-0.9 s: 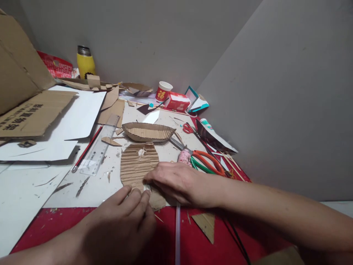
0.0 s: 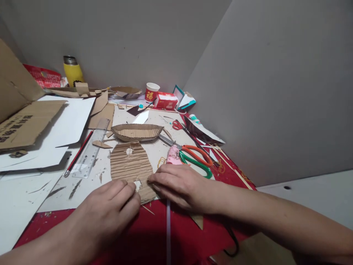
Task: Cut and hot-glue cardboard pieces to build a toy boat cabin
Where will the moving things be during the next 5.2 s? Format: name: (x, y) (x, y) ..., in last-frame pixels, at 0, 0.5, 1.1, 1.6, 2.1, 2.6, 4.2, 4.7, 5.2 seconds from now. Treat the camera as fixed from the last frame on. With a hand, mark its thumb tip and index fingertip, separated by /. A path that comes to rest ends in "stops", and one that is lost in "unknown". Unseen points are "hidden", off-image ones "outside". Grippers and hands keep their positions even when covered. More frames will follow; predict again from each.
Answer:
pink hot glue gun: (174, 155) (174, 155) (174, 155) (174, 155) (174, 155) (175, 163) (185, 183) (181, 183) (181, 183)
left hand: (128, 204)/(139, 201) (128, 203)/(134, 199) (127, 202)/(129, 198) (127, 198)/(132, 194) (144, 185)/(146, 192) (130, 160)/(129, 167) (133, 175)/(135, 178) stops
right hand: (158, 189)/(150, 185) (174, 195)/(166, 190) (159, 212)/(158, 220) (157, 196)/(160, 198) (155, 188)/(158, 188) (186, 178)/(183, 167) (180, 192)/(158, 179) (176, 190)/(155, 179) (177, 189)/(155, 177)

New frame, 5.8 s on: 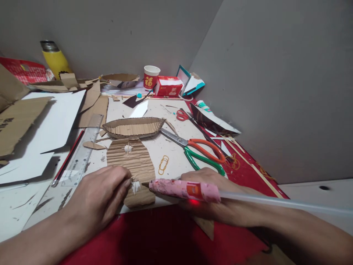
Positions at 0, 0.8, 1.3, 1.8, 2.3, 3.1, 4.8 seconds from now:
pink hot glue gun: (186, 190) hidden hidden (188, 190) (167, 192) (170, 196) hidden
left hand: (128, 184)/(130, 185) (128, 183)/(129, 188) (127, 183)/(129, 188) (125, 176)/(123, 184) stops

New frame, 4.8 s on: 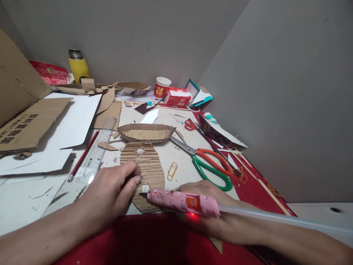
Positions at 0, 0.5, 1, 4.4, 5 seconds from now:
pink hot glue gun: hidden (184, 201) hidden (223, 185) (195, 190)

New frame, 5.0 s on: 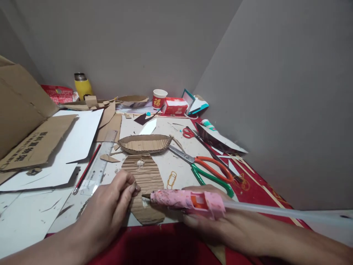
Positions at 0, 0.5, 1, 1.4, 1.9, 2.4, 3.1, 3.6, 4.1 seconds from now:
pink hot glue gun: (188, 201) (174, 203) (175, 206) (178, 213) (205, 159) (207, 162) stops
left hand: (131, 185)/(132, 193) (131, 188)/(132, 196) (131, 188)/(134, 195) (132, 189)/(136, 195) (133, 186)/(134, 189) (143, 207)/(140, 210) (142, 233)/(150, 222) unknown
right hand: (180, 217)/(152, 201) (173, 218)/(146, 202) (172, 215)/(150, 202) (175, 221)/(154, 223) (203, 170)/(207, 165) (179, 213)/(176, 207) (155, 193)/(155, 196) (160, 203)/(162, 207) (162, 206)/(160, 209)

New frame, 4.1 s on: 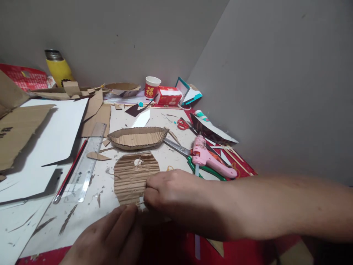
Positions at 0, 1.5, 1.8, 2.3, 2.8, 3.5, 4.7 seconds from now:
corrugated cardboard cabin piece with two windows: (137, 184) (137, 184) (137, 184) (137, 184) (137, 184) (162, 180) (178, 162)
left hand: (126, 232)/(140, 223) (134, 235)/(144, 222) (133, 233)/(143, 220) (138, 231)/(146, 221) (132, 236)/(146, 221) (119, 203)/(118, 176) (112, 149)/(144, 132)
right hand: (161, 207)/(159, 210) (158, 197)/(165, 206) (154, 205)/(162, 212) (165, 211)/(166, 217) (158, 178)/(164, 173) (190, 172)/(182, 175) (240, 171)/(200, 191)

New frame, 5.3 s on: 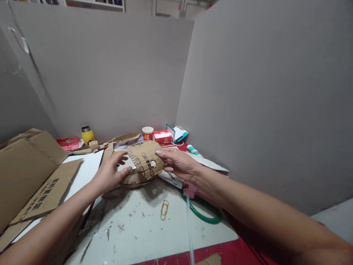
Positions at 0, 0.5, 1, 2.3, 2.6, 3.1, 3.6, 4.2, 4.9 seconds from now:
corrugated cardboard cabin piece with two windows: (142, 161) (143, 159) (139, 187) (135, 183) (134, 191) (134, 202) (142, 198) (142, 194) (140, 197)
cardboard boat hull: (128, 185) (134, 185) (128, 209) (132, 207) (130, 208) (117, 208) (117, 209) (121, 207) (117, 208)
left hand: (128, 167)/(130, 154) (127, 179)/(127, 182) (119, 198)/(124, 188) (125, 189)/(135, 186) (124, 192)/(134, 188) (122, 197)/(127, 196) (121, 198)/(122, 200) (124, 199)/(124, 198) (126, 198)/(122, 198)
right hand: (154, 152)/(156, 158) (150, 169)/(149, 167) (147, 199)/(149, 197) (149, 183)/(140, 178) (147, 183)/(139, 183) (145, 186)/(140, 189) (139, 195)/(137, 193) (140, 197)/(143, 194) (147, 196)/(154, 200)

